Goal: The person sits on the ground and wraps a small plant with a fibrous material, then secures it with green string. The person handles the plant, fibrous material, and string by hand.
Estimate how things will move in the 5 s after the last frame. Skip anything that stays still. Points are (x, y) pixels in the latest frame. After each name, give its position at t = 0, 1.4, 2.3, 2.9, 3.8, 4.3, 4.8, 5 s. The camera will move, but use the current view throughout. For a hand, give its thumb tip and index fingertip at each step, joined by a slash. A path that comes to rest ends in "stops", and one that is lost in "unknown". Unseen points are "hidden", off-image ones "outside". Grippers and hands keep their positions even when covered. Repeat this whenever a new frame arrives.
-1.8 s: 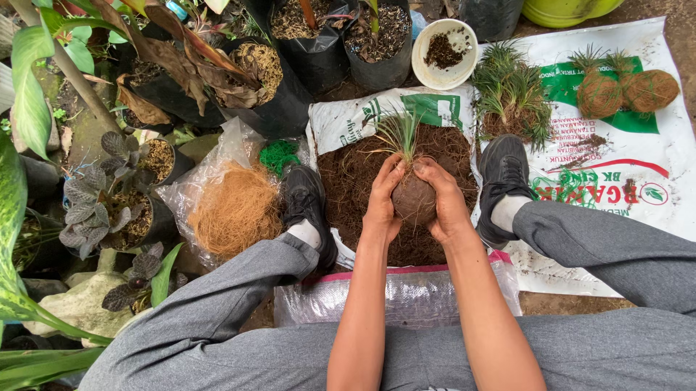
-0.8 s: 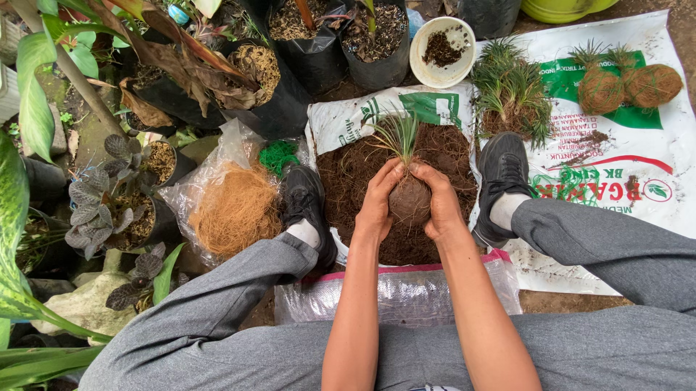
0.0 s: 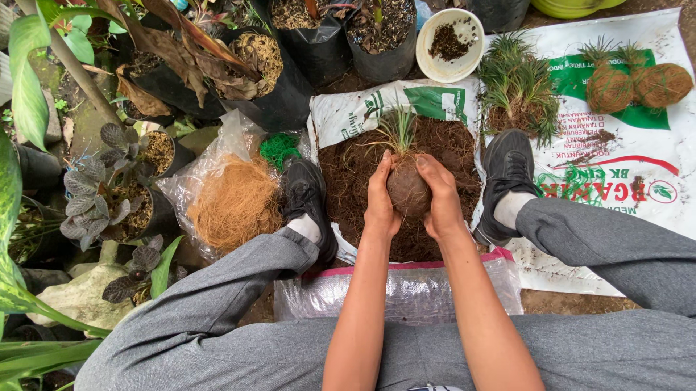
soil ball with small grassy plant: (409, 187) (412, 170) (423, 180) (429, 183) (427, 189) (410, 187) (411, 185) (406, 190)
left hand: (385, 161)/(402, 155) (377, 161)/(414, 148) (424, 164)/(421, 152) (435, 171)/(434, 165) (413, 169)/(430, 174) (383, 164)/(406, 165) (382, 155)/(408, 153) (387, 164)/(410, 161)
right hand: (425, 165)/(412, 159) (478, 149)/(456, 138) (443, 157)/(430, 155) (447, 162)/(432, 160) (450, 152)/(415, 152) (443, 166)/(439, 132) (471, 164)/(437, 138) (431, 180)/(415, 147)

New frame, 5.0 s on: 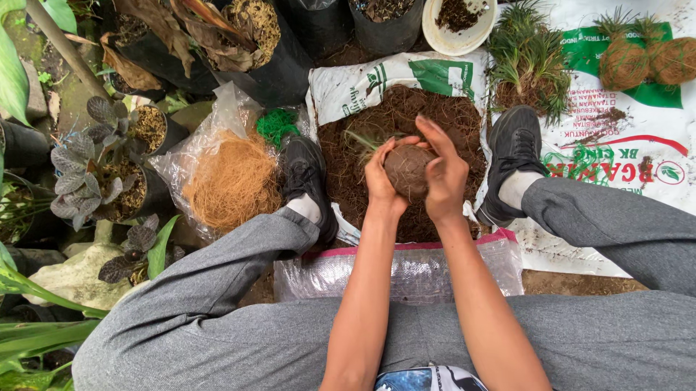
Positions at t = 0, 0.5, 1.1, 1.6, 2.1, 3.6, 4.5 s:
soil ball with small grassy plant: (409, 169) (409, 170) (413, 166) (426, 159) (422, 162) (426, 167) (430, 171)
left hand: (390, 142)/(413, 139) (393, 139)/(421, 142) (400, 135)/(402, 148) (416, 138)/(419, 133) (394, 130)/(418, 130) (421, 143)/(423, 137) (425, 143)/(437, 133)
right hand: (437, 158)/(420, 123) (434, 152)/(447, 120) (418, 151)/(409, 146) (432, 146)/(425, 131) (443, 142)/(430, 135) (439, 146)/(435, 139) (450, 145)/(437, 135)

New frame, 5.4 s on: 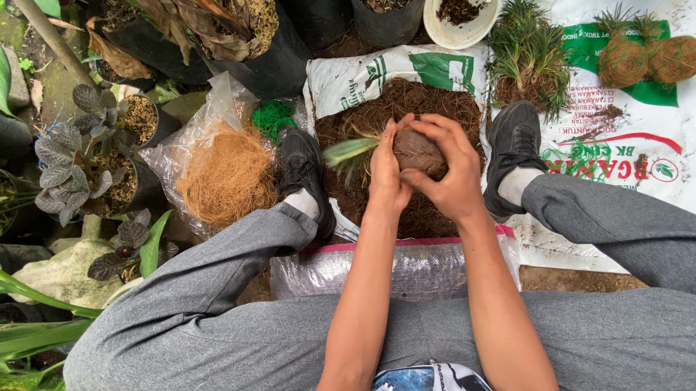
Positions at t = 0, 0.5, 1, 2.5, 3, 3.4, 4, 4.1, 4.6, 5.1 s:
soil ball with small grassy plant: (418, 152) (420, 160) (411, 165) (395, 170) (413, 162) (408, 162) (408, 166) (406, 172) (421, 161) (428, 155)
left hand: (386, 124)/(411, 116) (398, 129)/(423, 128) (399, 138)/(410, 130) (386, 147)/(396, 141) (398, 142)/(410, 125) (383, 133)/(403, 139) (400, 131)/(408, 135) (392, 141)/(404, 147) (406, 138)/(411, 132) (408, 135)/(423, 138)
right hand: (400, 173)/(418, 128) (413, 156)/(423, 135) (414, 156)/(413, 138) (408, 155)/(396, 138) (401, 157)/(414, 141) (402, 163)/(406, 148) (427, 144)/(431, 115) (443, 134)/(421, 120) (447, 139)/(424, 141) (457, 147)/(443, 138)

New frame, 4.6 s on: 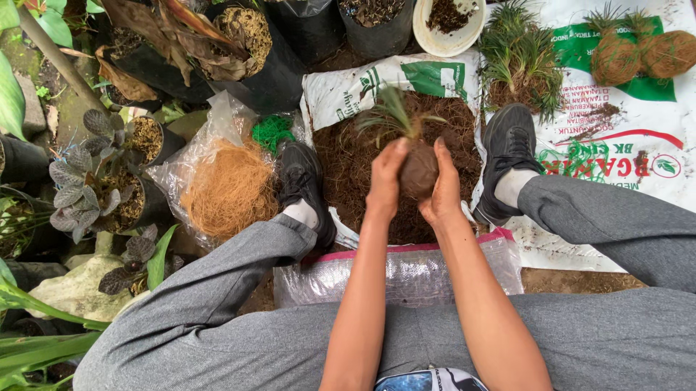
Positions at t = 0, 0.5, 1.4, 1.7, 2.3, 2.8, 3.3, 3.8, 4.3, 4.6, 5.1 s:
soil ball with small grassy plant: (419, 167) (424, 161) (407, 195) (406, 178) (403, 196) (402, 200) (396, 209) (393, 199) (401, 177) (401, 163) (417, 154)
handful of dark soil: hidden hidden hidden hidden hidden hidden hidden hidden (432, 181) (447, 154) (453, 140)
left hand: (402, 145)/(407, 138) (403, 143)/(420, 145) (391, 180)/(395, 182) (396, 164)/(398, 165) (398, 185)/(395, 182) (394, 188)/(393, 186) (385, 195)/(387, 194) (377, 178)/(380, 178) (382, 161)/(396, 152) (379, 156)/(400, 145) (399, 143)/(412, 137)
right hand: (442, 145)/(420, 147) (453, 152)/(438, 144) (397, 191)/(423, 157) (404, 162)/(408, 131) (412, 189)/(411, 159) (410, 187)/(408, 165) (418, 221)/(406, 197) (406, 227)/(404, 197) (423, 160)/(420, 154) (456, 136)/(451, 129) (466, 126)/(468, 115)

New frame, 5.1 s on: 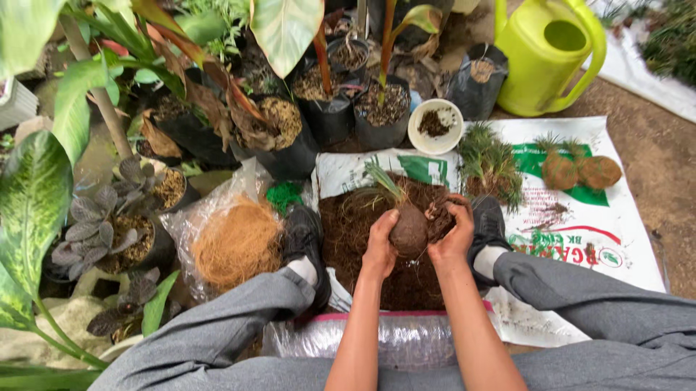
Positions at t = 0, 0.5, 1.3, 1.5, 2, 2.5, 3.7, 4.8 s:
soil ball with small grassy plant: (408, 227) (400, 227) (401, 241) (396, 243) (409, 239) (408, 236) (402, 246) (403, 246)
left hand: (393, 216)/(404, 212) (384, 214)/(395, 213) (395, 230)/(402, 223) (383, 226)/(393, 221) (400, 220)/(396, 224) (410, 223)/(399, 218) (401, 219)/(406, 215) (406, 226)/(406, 226)
right hand: (450, 208)/(452, 199) (402, 222)/(405, 218) (412, 228)/(414, 216) (412, 229)/(412, 208) (418, 226)/(410, 219) (426, 222)/(411, 219) (413, 223)/(410, 222) (416, 228)/(409, 222)

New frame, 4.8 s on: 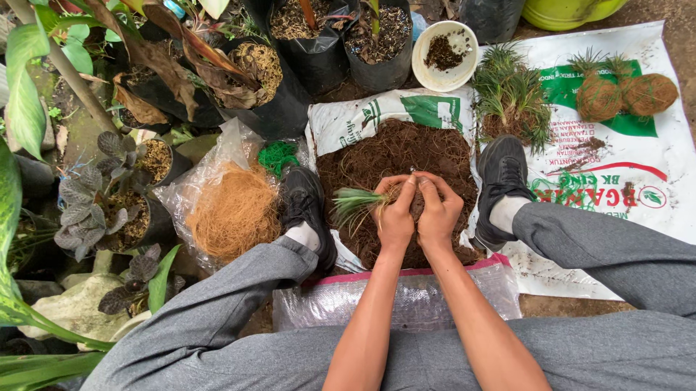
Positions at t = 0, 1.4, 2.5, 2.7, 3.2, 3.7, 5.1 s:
soil ball with small grassy plant: (410, 202) (396, 202) (407, 201) (404, 200) (397, 202) (393, 200) (401, 188)
left hand: (412, 181)/(413, 181) (386, 178)/(387, 179) (385, 180)/(401, 184) (382, 180)/(395, 185) (377, 175)/(388, 182) (376, 171)/(386, 178) (367, 174)/(384, 158)
right hand: (425, 181)/(417, 176) (411, 176)/(418, 144) (430, 174)/(404, 177) (426, 173)/(403, 174) (417, 180)/(440, 137) (414, 175)/(402, 160) (428, 174)/(419, 166)

